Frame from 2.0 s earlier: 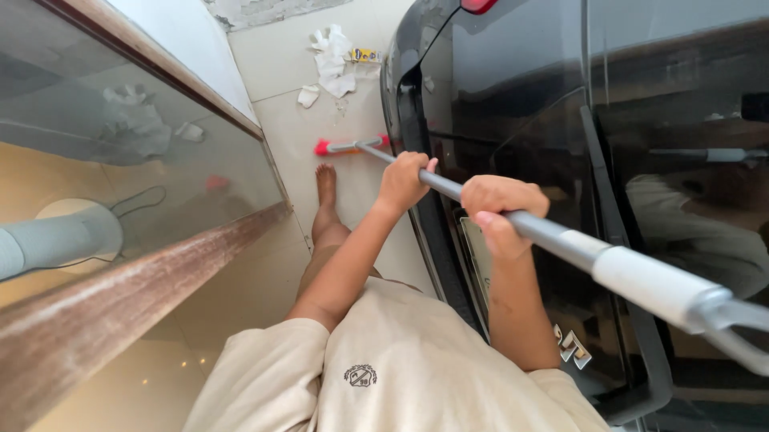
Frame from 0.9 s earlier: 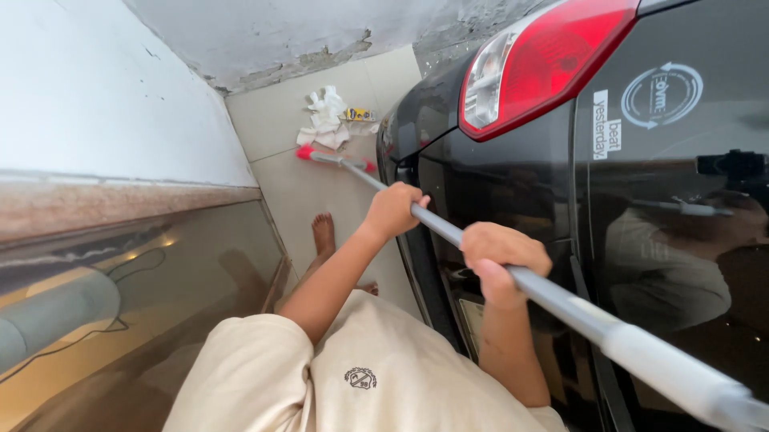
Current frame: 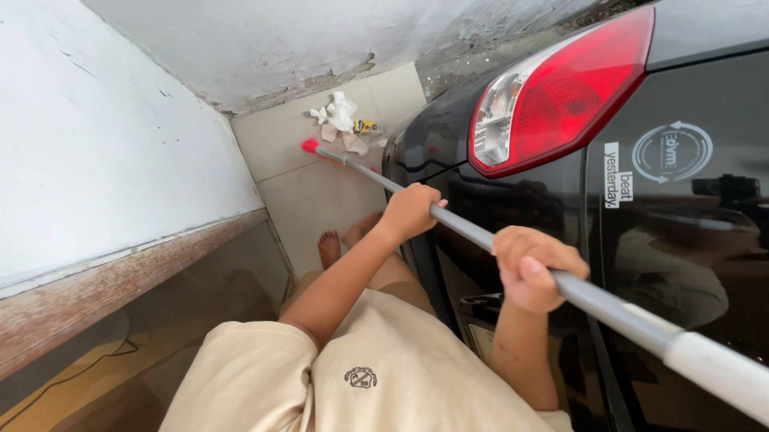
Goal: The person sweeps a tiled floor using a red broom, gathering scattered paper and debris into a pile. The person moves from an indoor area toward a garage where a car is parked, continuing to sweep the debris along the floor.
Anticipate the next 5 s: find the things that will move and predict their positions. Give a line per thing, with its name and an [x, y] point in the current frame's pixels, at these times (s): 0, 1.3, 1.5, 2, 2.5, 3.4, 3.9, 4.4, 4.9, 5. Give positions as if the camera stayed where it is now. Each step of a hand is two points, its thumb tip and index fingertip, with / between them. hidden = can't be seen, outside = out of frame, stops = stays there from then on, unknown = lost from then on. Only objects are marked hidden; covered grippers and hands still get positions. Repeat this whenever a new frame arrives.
red broom with grey handle: [445, 217] [437, 170] [438, 169] [404, 156] [430, 119] [428, 90] [459, 67] [466, 87] [460, 72] [465, 70]
large crumpled white tissue: [342, 110] [342, 110] [342, 110] [342, 110] [342, 110] [342, 110] [389, 56] [429, 8] [463, 10] [468, 9]
yellow wrapper: [368, 126] [368, 126] [368, 126] [368, 126] [368, 126] [368, 126] [393, 12] [405, 38] [444, 20] [450, 20]
flat whitish paper scrap: [354, 143] [354, 143] [354, 143] [354, 143] [354, 143] [354, 143] [382, 37] [385, 55] hidden hidden
left hand: [439, 204]/[430, 210] [424, 174]/[420, 171] [425, 174]/[426, 169] [389, 166]/[394, 157] [415, 138]/[421, 124] [410, 117]/[409, 110] [442, 90]/[449, 89] [451, 115]/[449, 118] [464, 96]/[456, 100] [467, 91]/[464, 94]
right hand: [520, 257]/[519, 274] [511, 163]/[509, 186] [535, 167]/[532, 183] [465, 130]/[475, 157] [528, 82]/[534, 112] [530, 43]/[528, 75] [537, 36]/[529, 65] [563, 53]/[560, 78] [471, 30]/[472, 66] [475, 28]/[475, 64]

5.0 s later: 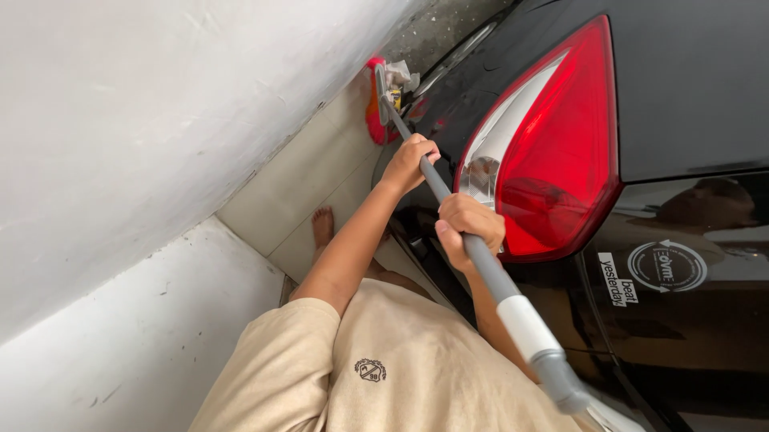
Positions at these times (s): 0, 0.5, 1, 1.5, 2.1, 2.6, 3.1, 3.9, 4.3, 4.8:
red broom with grey handle: [433, 178] [444, 169] [474, 175] [458, 187] [476, 197] [412, 196] [459, 219] [481, 166] [481, 158] [448, 138]
large crumpled white tissue: [408, 80] [416, 67] [417, 62] [412, 71] [412, 71] [412, 71] [412, 71] [426, 61] [417, 55] [417, 55]
yellow wrapper: [394, 98] hidden hidden hidden [385, 82] stops
left hand: [437, 155]/[434, 159] [446, 148]/[444, 151] [468, 157]/[464, 160] [443, 175]/[450, 174] [460, 180]/[468, 181] [420, 169]/[424, 168] [448, 197]/[454, 200] [464, 152]/[477, 148] [454, 159]/[464, 154] [439, 125]/[444, 127]
right hand: [438, 215]/[450, 240] [459, 206]/[460, 230] [520, 232]/[512, 247] [508, 220]/[504, 239] [553, 263]/[542, 279] [406, 252]/[418, 273] [514, 287]/[508, 308] [513, 221]/[505, 238] [581, 177]/[568, 200] [464, 153]/[469, 185]

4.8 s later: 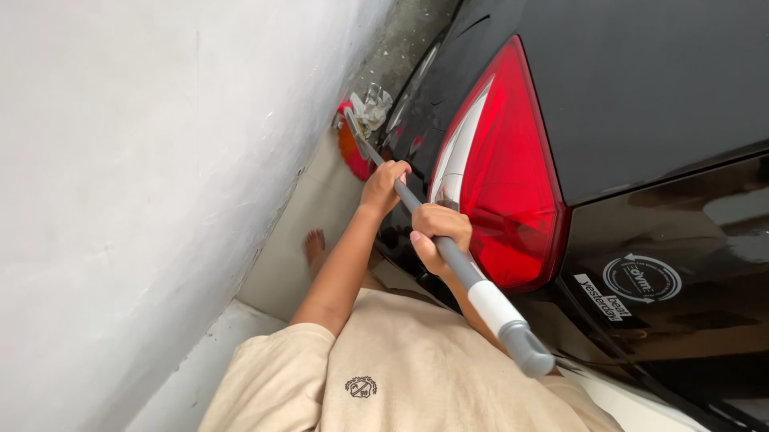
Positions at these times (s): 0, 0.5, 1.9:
red broom with grey handle: [406, 196] [437, 180] [380, 158]
left hand: [403, 175]/[408, 176] [432, 183]/[425, 185] [395, 152]/[383, 153]
right hand: [409, 228]/[426, 252] [511, 199]/[515, 224] [364, 180]/[380, 197]

